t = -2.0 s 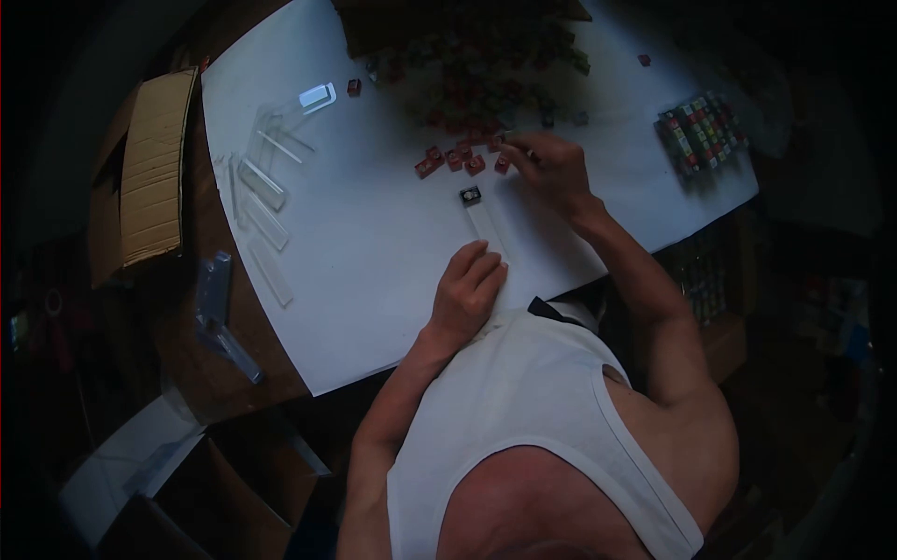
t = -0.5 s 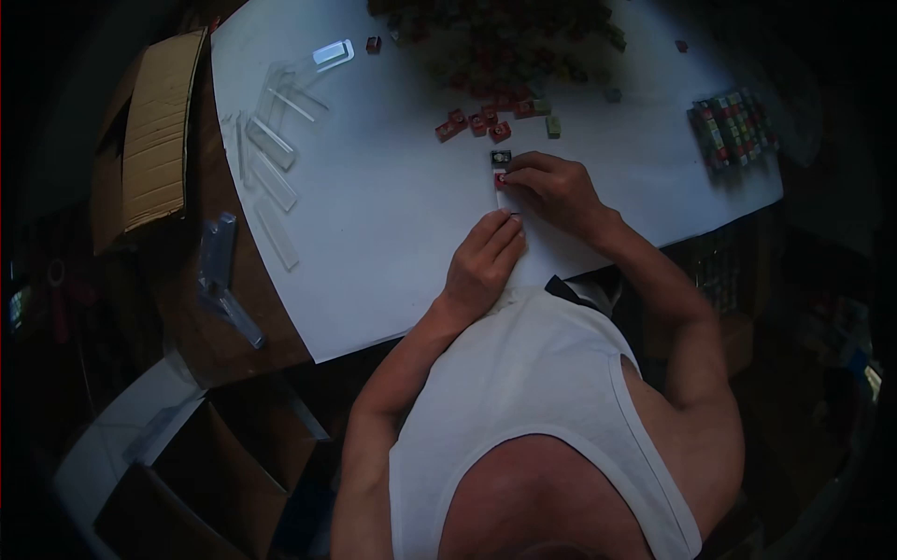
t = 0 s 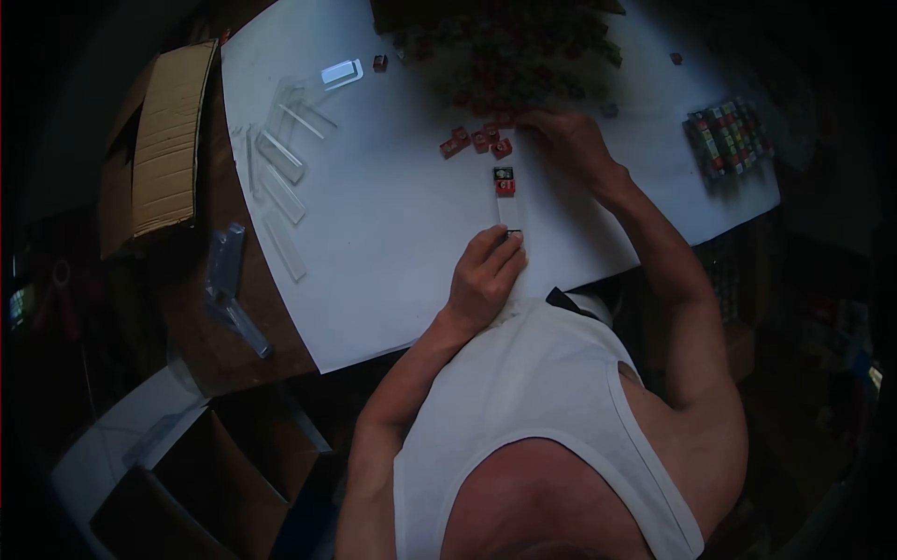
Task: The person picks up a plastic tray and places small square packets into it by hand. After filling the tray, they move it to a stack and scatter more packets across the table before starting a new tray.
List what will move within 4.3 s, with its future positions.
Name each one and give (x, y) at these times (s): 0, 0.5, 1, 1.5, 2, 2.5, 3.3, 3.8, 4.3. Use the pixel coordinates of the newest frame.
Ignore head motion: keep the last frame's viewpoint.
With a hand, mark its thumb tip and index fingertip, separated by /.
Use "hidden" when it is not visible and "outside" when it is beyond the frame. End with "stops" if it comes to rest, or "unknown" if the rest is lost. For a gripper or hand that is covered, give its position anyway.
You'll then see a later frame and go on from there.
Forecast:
clear plastic tray: (507, 203) (504, 203) (506, 201) (504, 202) (501, 201) (499, 204) (500, 200) (527, 191) (662, 155)
black square packet: (503, 174) (503, 174) (503, 174) (503, 174) (503, 174) (503, 174) (503, 174) (500, 172) (649, 132)
red square packet: (505, 188) (505, 188) (505, 188) (505, 188) (505, 188) (505, 188) (505, 188) (512, 180) (654, 142)
red square packet: (523, 123) (504, 227) (509, 229) (509, 229) (509, 229) (509, 229) (509, 229) hidden hidden
green square packet: (552, 143) (552, 143) (525, 187) (499, 196) (499, 196) (499, 196) (499, 196) (523, 189) (660, 152)
green square packet: (541, 124) (541, 124) (541, 124) (539, 127) (500, 213) (501, 218) (501, 218) hidden hidden
left hand: (519, 259)/(519, 251) (513, 263)/(520, 253) (518, 258)/(514, 238) (517, 258)/(516, 240) (517, 259)/(513, 244) (515, 256)/(512, 242) (515, 257)/(513, 242) (524, 274)/(526, 266) (305, 248)/(281, 246)
right hand: (530, 131)/(522, 121) (513, 230)/(515, 222) (533, 189)/(536, 180) (533, 140)/(533, 133) (508, 221)/(510, 214) (545, 125)/(547, 115) (508, 211)/(507, 203) (526, 204)/(536, 191) (657, 162)/(665, 152)

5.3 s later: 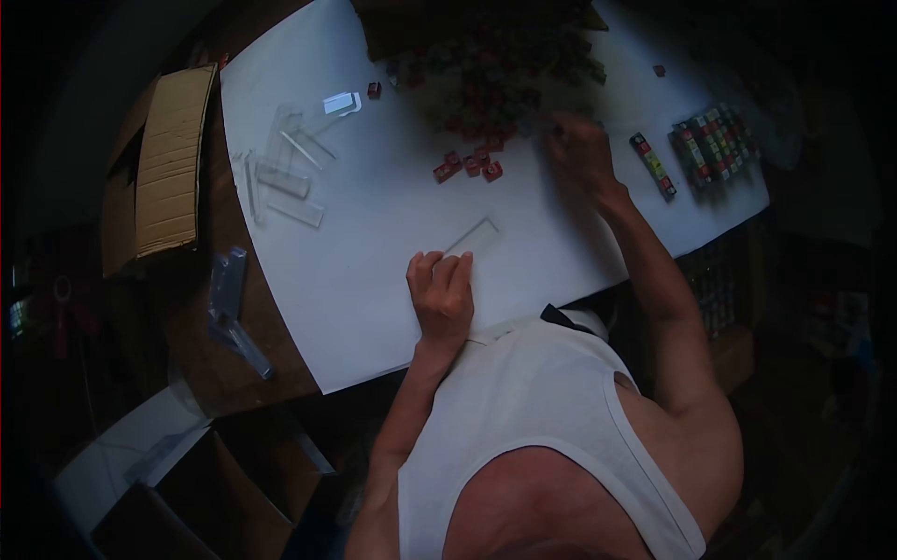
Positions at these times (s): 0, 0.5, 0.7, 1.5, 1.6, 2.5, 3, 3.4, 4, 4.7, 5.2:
clear plastic tray: (467, 245) (464, 237) (463, 237) (471, 229) stops
grey square packet: (548, 129) (497, 191) (467, 216) (454, 195) stops
red square packet: (492, 171) (492, 171) (492, 171) (492, 171) (492, 171) (492, 171) (487, 175) (463, 202) stops
red square packet: hidden hidden hidden hidden hidden hidden hidden hidden (480, 186) (481, 244) (481, 244)
green square packet: hidden hidden hidden hidden hidden hidden (502, 213) hidden hidden (481, 213) (468, 212)
left hand: (466, 269)/(467, 255) (470, 261)/(471, 251) (499, 282)/(494, 270) (489, 276)/(492, 266) (488, 274)/(493, 264) (484, 277)/(487, 264) (494, 275)/(486, 252) (489, 272)/(487, 262) stops
right hand: (546, 133)/(544, 119) (512, 200)/(508, 190) (482, 221)/(477, 215) (527, 112)/(520, 102) (530, 115)/(523, 104) (480, 229)/(476, 224) (494, 188)/(490, 176) (477, 205)/(471, 196) (489, 197)/(484, 185) (490, 216)/(489, 210) (510, 126)/(508, 118)

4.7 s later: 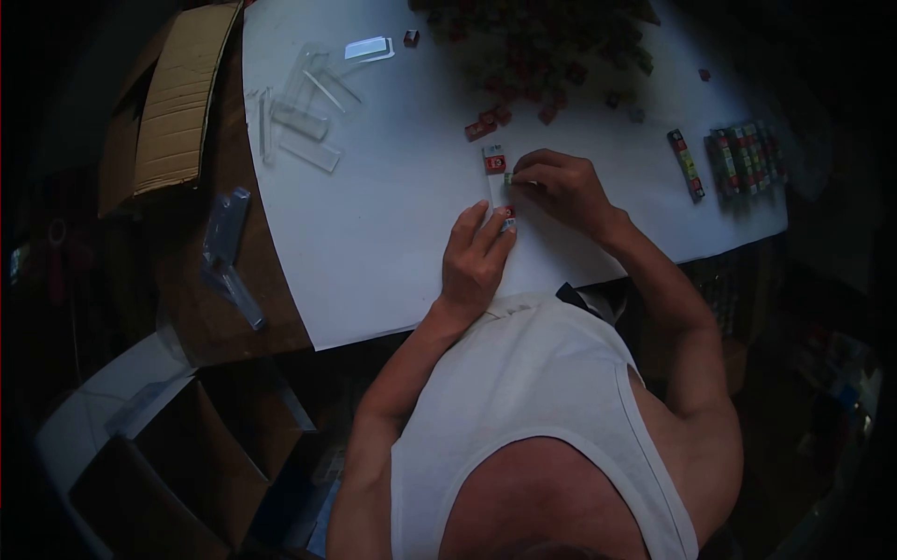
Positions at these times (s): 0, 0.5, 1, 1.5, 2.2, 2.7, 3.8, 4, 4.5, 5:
clear plastic tray: (499, 186) (500, 187) (499, 186) (498, 185) (499, 186) (498, 185) (515, 187) (620, 166) (686, 157) (687, 165)
grey square packet: (492, 151) (492, 151) (492, 151) (492, 151) (492, 151) (492, 151) (494, 169) (604, 141) (677, 135) (678, 134)
red square packet: (495, 165) (495, 165) (495, 165) (495, 165) (495, 165) (495, 165) (500, 174) (609, 152) (681, 145) (681, 144)
green square packet: (510, 179) (496, 176) (496, 176) (496, 176) (496, 176) (496, 176) (509, 182) (616, 164) hidden hidden
green square packet: hidden hidden (545, 116) (501, 200) (501, 200) (501, 200) hidden hidden hidden hidden
left hand: (505, 240)/(508, 230) (507, 238)/(509, 228) (505, 240)/(507, 227) (506, 239)/(507, 227) (507, 238)/(509, 226) (504, 239)/(506, 229) (516, 257)/(527, 246) (514, 252)/(525, 244) (508, 246)/(513, 234) (393, 121)/(371, 99)
right hand: (520, 184)/(520, 177) (554, 96)/(552, 88) (551, 131)/(542, 109) (518, 169)/(510, 156) (501, 92)/(503, 89) (509, 185)/(507, 173) (520, 194)/(521, 173) (617, 175)/(620, 161) (677, 161)/(687, 149) (651, 162)/(653, 144)

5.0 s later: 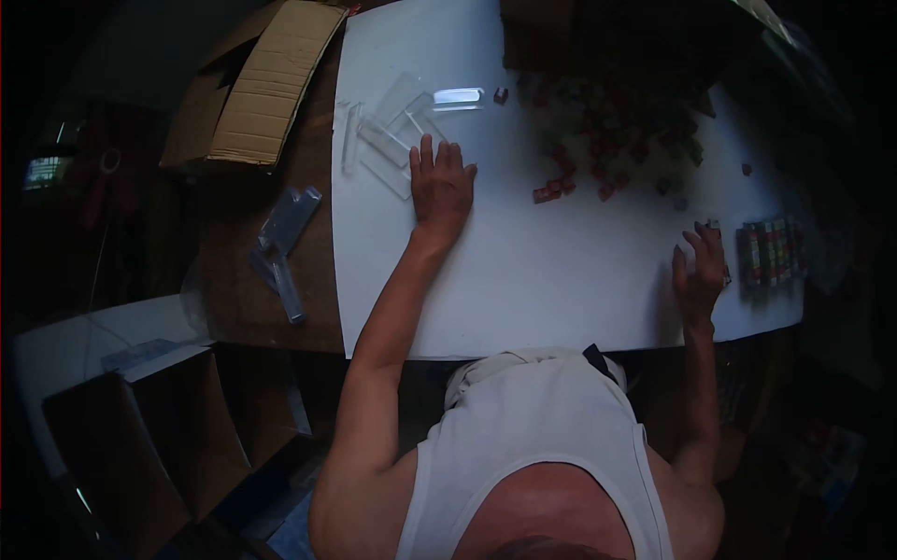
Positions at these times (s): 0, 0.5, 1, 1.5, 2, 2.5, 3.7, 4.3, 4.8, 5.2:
clear plastic tray: (432, 137) (565, 274) (576, 270) (578, 270) (564, 257) stops
red square packet: hidden hidden hidden (602, 209) (602, 209) (602, 209) (604, 208) (565, 238) stops
red square packet: hidden hidden hidden (619, 196) (619, 196) (619, 196) (619, 196) (612, 197) (558, 275) (561, 285)
left hand: (471, 168)/(456, 143) (549, 319)/(552, 305) (558, 318)/(564, 306) (558, 317)/(564, 305) (558, 308)/(562, 294) stops
right hand: (685, 248)/(691, 232) (612, 209)/(611, 195) (605, 174)/(592, 161) (613, 153)/(599, 141) (571, 245)/(571, 238) (642, 161)/(643, 156) (596, 226)/(602, 218) (602, 204)/(607, 198) (560, 283)/(561, 276) (608, 176)/(605, 169)

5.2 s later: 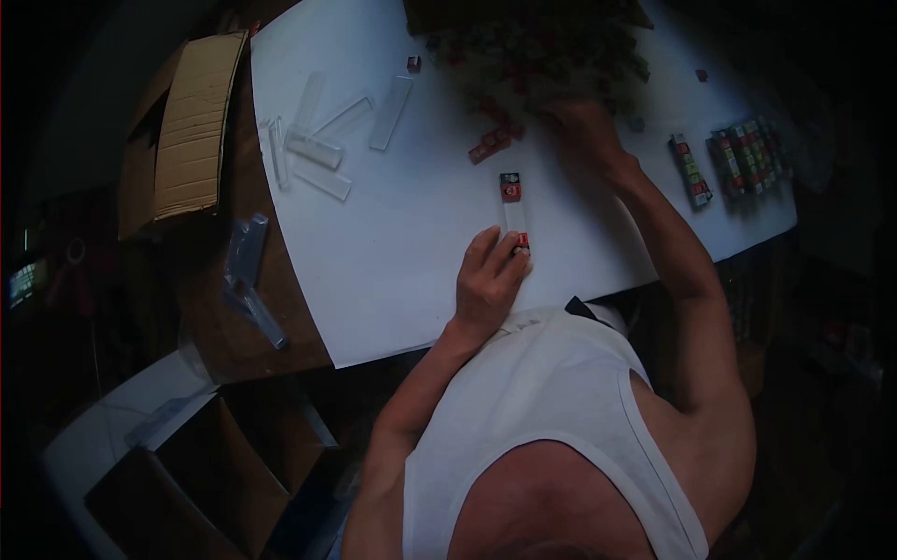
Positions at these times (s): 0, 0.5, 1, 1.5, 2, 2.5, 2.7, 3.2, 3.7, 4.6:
right hand: (546, 114)/(540, 108) (589, 102)/(581, 85) (595, 108)/(598, 94) (593, 111)/(585, 97) (520, 222)/(520, 213) (489, 94)/(491, 82) (497, 84)/(494, 67) (527, 225)/(520, 218) (473, 115)/(481, 107) (552, 195)/(544, 184)

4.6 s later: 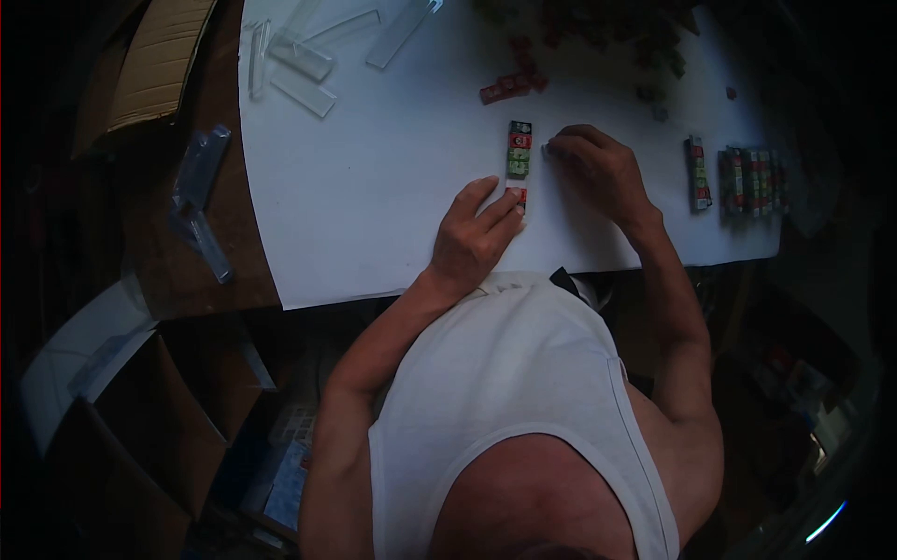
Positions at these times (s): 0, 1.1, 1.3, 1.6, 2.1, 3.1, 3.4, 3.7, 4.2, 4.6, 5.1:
clear plastic tray: (517, 167) (517, 166) (517, 167) (533, 163) (707, 171) stops
clear plastic tray: (402, 32) (402, 32) (402, 32) (402, 32) (402, 32) (408, 34) (383, 92) (467, 166) (518, 179) (522, 178) (527, 170)
black square packet: (520, 127) (520, 127) (520, 127) (518, 130) (704, 146) stops
red square packet: (520, 141) (520, 141) (520, 141) (525, 141) (706, 156) stops
grey square packet: (548, 150) (516, 167) (516, 167) (535, 167) hidden hidden hidden hidden hidden hidden hidden
left hand: (513, 224)/(519, 211) (512, 224)/(517, 209) (513, 225)/(515, 215) (523, 242)/(528, 237) (516, 236)/(528, 232) (410, 53)/(405, 35) (394, 105)/(380, 69) (455, 178)/(465, 135) (495, 203)/(506, 204) (502, 237)/(509, 223) (513, 227)/(521, 215)
right hand: (561, 157)/(557, 144) (529, 173)/(522, 164) (531, 167)/(529, 156) (526, 169)/(541, 149) (697, 177)/(708, 167) (666, 164)/(676, 148) (583, 147)/(589, 122) (510, 176)/(509, 142) (628, 113)/(617, 93) (604, 38)/(601, 11) (532, 153)/(534, 139)

